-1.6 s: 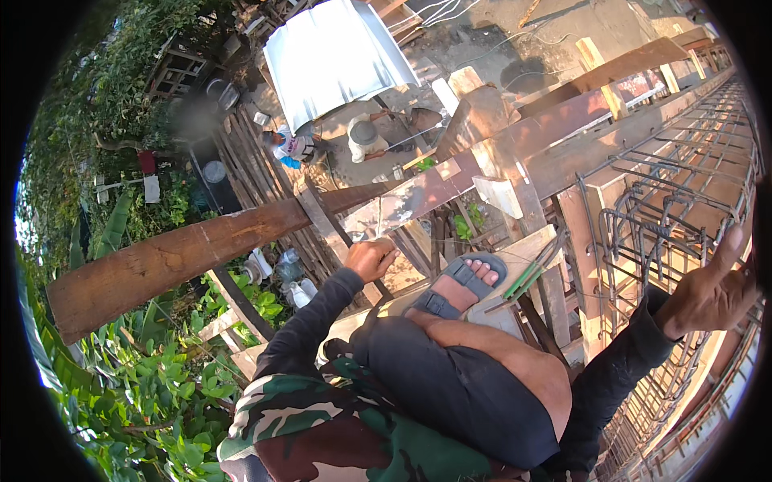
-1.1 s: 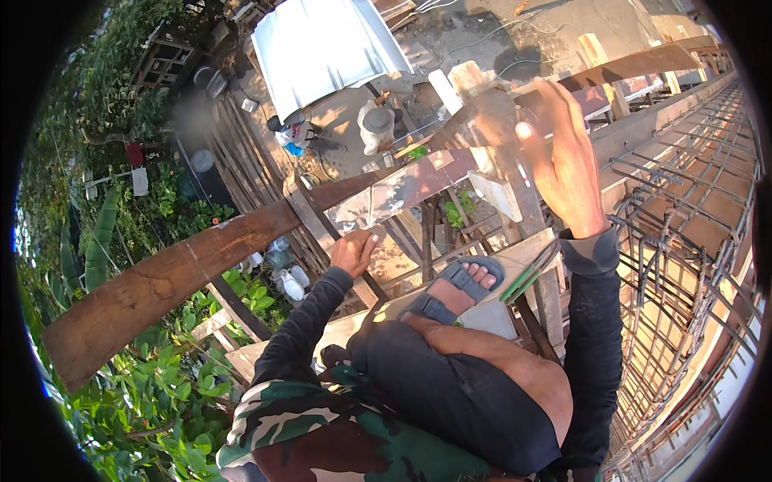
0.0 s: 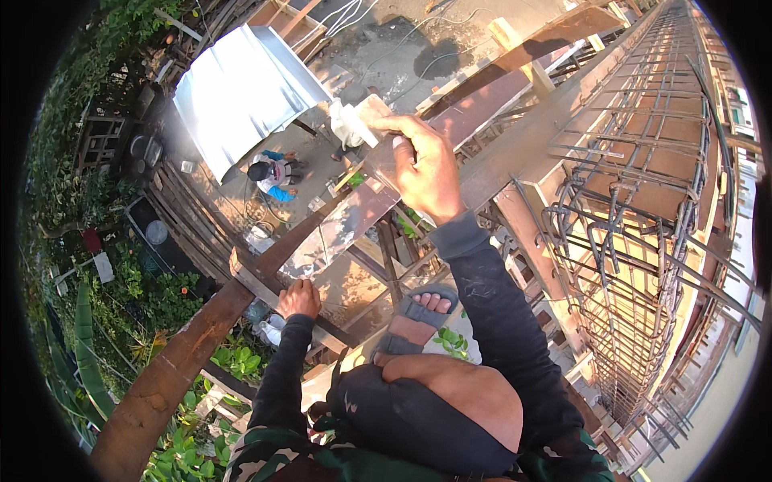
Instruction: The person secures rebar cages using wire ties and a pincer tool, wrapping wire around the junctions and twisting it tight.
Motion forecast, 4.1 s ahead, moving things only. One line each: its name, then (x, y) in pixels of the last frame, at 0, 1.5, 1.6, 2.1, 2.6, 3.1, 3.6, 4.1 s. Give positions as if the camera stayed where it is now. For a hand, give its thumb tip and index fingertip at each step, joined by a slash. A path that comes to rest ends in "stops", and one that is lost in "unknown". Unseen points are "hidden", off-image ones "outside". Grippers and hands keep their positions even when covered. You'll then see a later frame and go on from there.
straight steel rebar rod: hidden hidden hidden hidden hidden hidden (262, 197) (260, 425)
left hand: (313, 288)/(308, 289) (334, 200)/(331, 199) (330, 197)/(326, 196) (337, 186)/(327, 180) (351, 178)/(336, 171) (340, 183)/(333, 181) (271, 202)/(268, 193) unknown
right hand: (406, 141)/(384, 123) (409, 148)/(378, 131) (408, 149)/(381, 130) (415, 152)/(383, 137) (411, 160)/(381, 148) (397, 179)/(374, 149) (370, 165)/(364, 146) (387, 278)/(407, 214)

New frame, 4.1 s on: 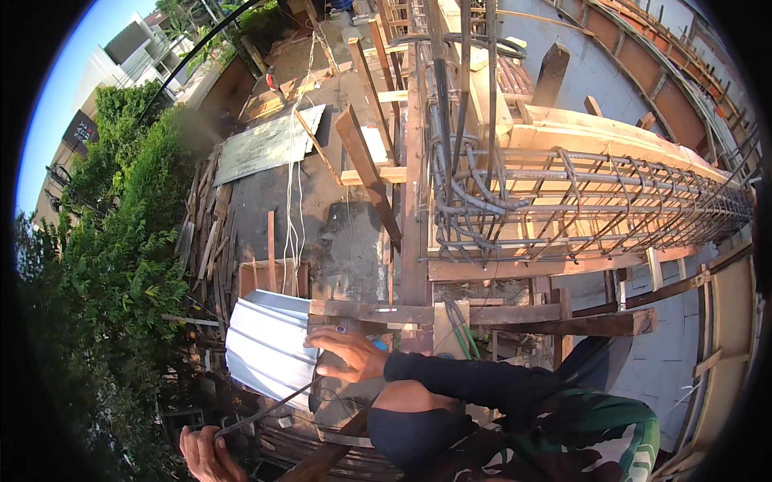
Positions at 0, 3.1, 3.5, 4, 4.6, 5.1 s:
straight steel rebar rod: (259, 413) (528, 85) (513, 101) (474, 103) (493, 78) (493, 77)
left hand: (216, 435)/(209, 425) (452, 162)/(454, 152) (447, 166)/(449, 156) (431, 173)/(436, 164) (442, 170)/(448, 162) (442, 170)/(447, 162)

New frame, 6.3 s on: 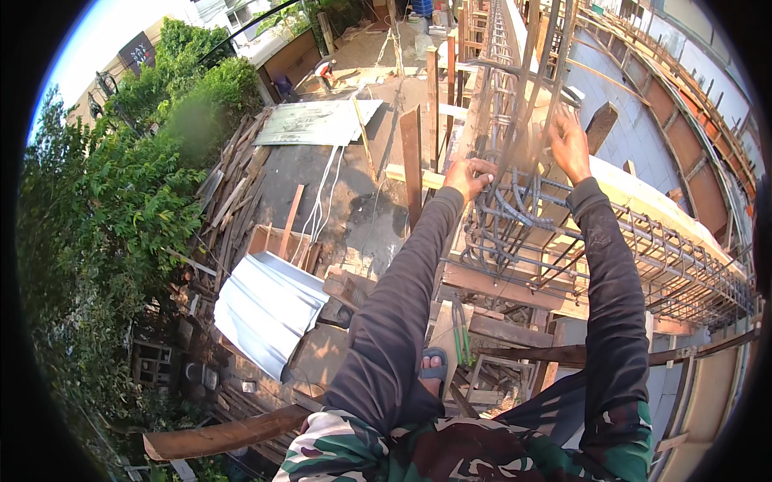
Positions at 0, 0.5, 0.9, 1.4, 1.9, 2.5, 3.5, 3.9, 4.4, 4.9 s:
straight steel rebar rod: (557, 90) (559, 108) (549, 123) (557, 91) (557, 100) (560, 98) (556, 104) (555, 95) (561, 85) (558, 86)
right hand: (547, 126)/(551, 133) (552, 127)/(554, 134) (546, 128)/(550, 135) (553, 126)/(557, 132) (554, 123)/(552, 124) (550, 135)/(556, 126) (548, 144)/(547, 140) (540, 148)/(540, 140) stops

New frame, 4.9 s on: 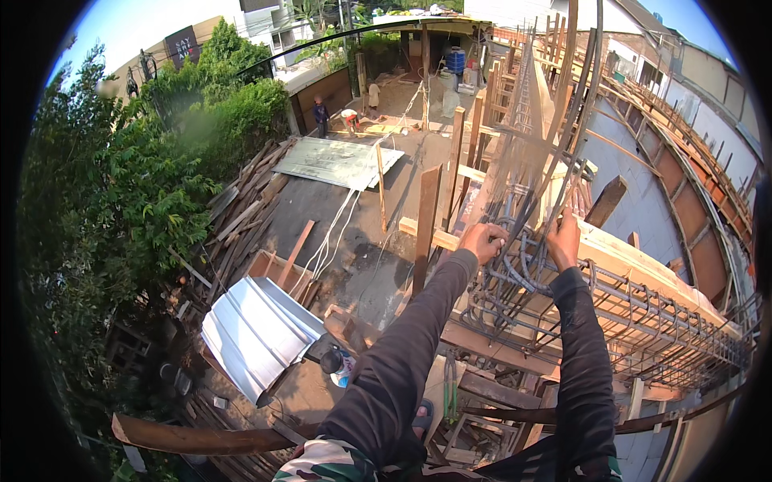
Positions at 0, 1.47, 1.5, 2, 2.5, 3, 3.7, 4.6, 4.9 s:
straight steel rebar rod: (574, 159) (555, 230) (555, 229) (550, 231) (558, 224) (562, 221) (557, 222) (558, 228) (559, 233)
left hand: (498, 241)/(503, 236) (512, 229)/(517, 223) (512, 230)/(517, 224) (511, 224)/(522, 217) (508, 231)/(517, 220) (506, 231)/(513, 224) (515, 223)/(502, 227) (515, 226)/(510, 223) (521, 226)/(516, 221)
right hand: (552, 218)/(561, 210) (544, 244)/(550, 248) (545, 245)/(551, 249) (543, 237)/(550, 246) (546, 241)/(553, 248) (542, 253)/(545, 242) (533, 249)/(551, 223) (534, 249)/(534, 232) (540, 249)/(546, 227)

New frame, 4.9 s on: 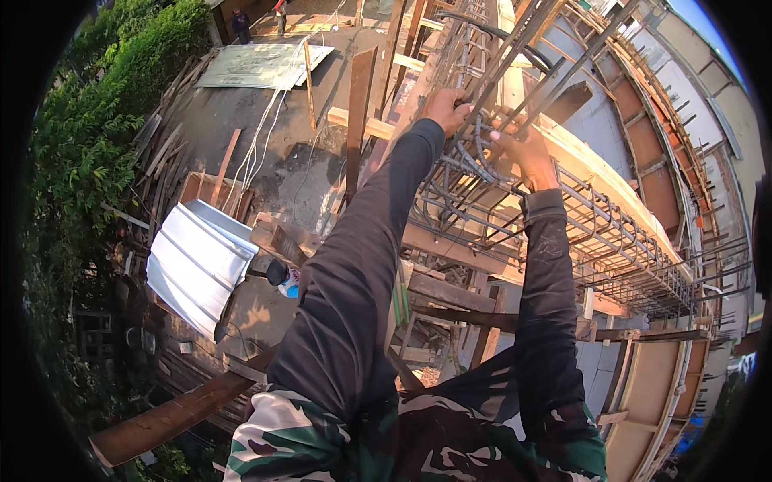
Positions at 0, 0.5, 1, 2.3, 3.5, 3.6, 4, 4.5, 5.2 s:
straight steel rebar rod: (519, 120) (511, 116) (509, 106) (507, 100) (502, 104) (502, 102) (511, 111) (509, 113) (499, 112)
left hand: (472, 108)/(464, 103) (463, 107)/(460, 100) (461, 107)/(460, 100) (467, 107)/(464, 102) (466, 111)/(463, 104) (465, 110)/(463, 103) (460, 110)/(458, 105) stops
right hand: (496, 134)/(501, 112) (506, 118)/(503, 115) (503, 104)/(501, 104) (511, 87)/(505, 81) (495, 106)/(489, 101) (495, 106)/(489, 102) (508, 110)/(514, 115) (511, 109)/(517, 109) (496, 109)/(503, 117)

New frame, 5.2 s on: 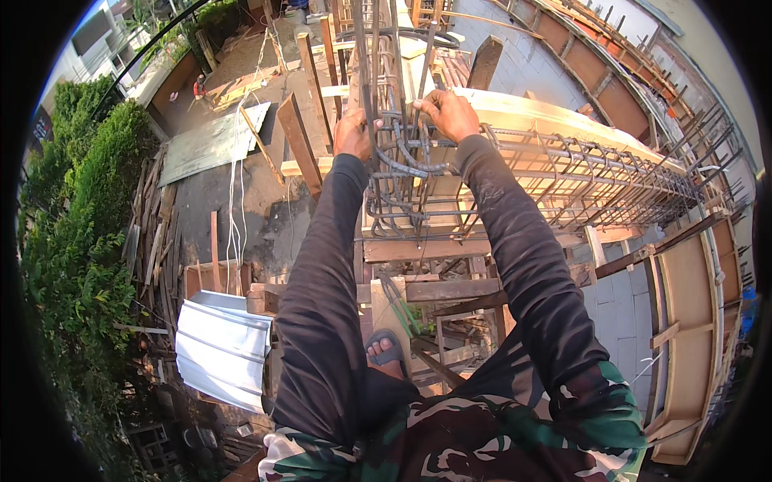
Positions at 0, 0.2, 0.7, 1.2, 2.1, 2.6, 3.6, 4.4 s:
straight steel rebar rod: (420, 106) (424, 102) (421, 110) (431, 152) hidden hidden hidden hidden
thin tie wire: hidden hidden hidden hidden (427, 282) (457, 262) (432, 233) (454, 256)
left hand: (379, 122)/(377, 114) (382, 120)/(380, 114) (378, 127)/(372, 119) (355, 122)/(353, 114) (418, 299)/(421, 285) (329, 287)/(331, 281) (412, 234)/(409, 227) (430, 229)/(440, 235)
right hand: (416, 104)/(428, 107) (420, 99)/(434, 113) (420, 107)/(426, 110) (439, 101)/(445, 100) (443, 232)/(435, 232) (460, 221)/(453, 223) (446, 212)/(449, 216) (466, 273)/(463, 263)

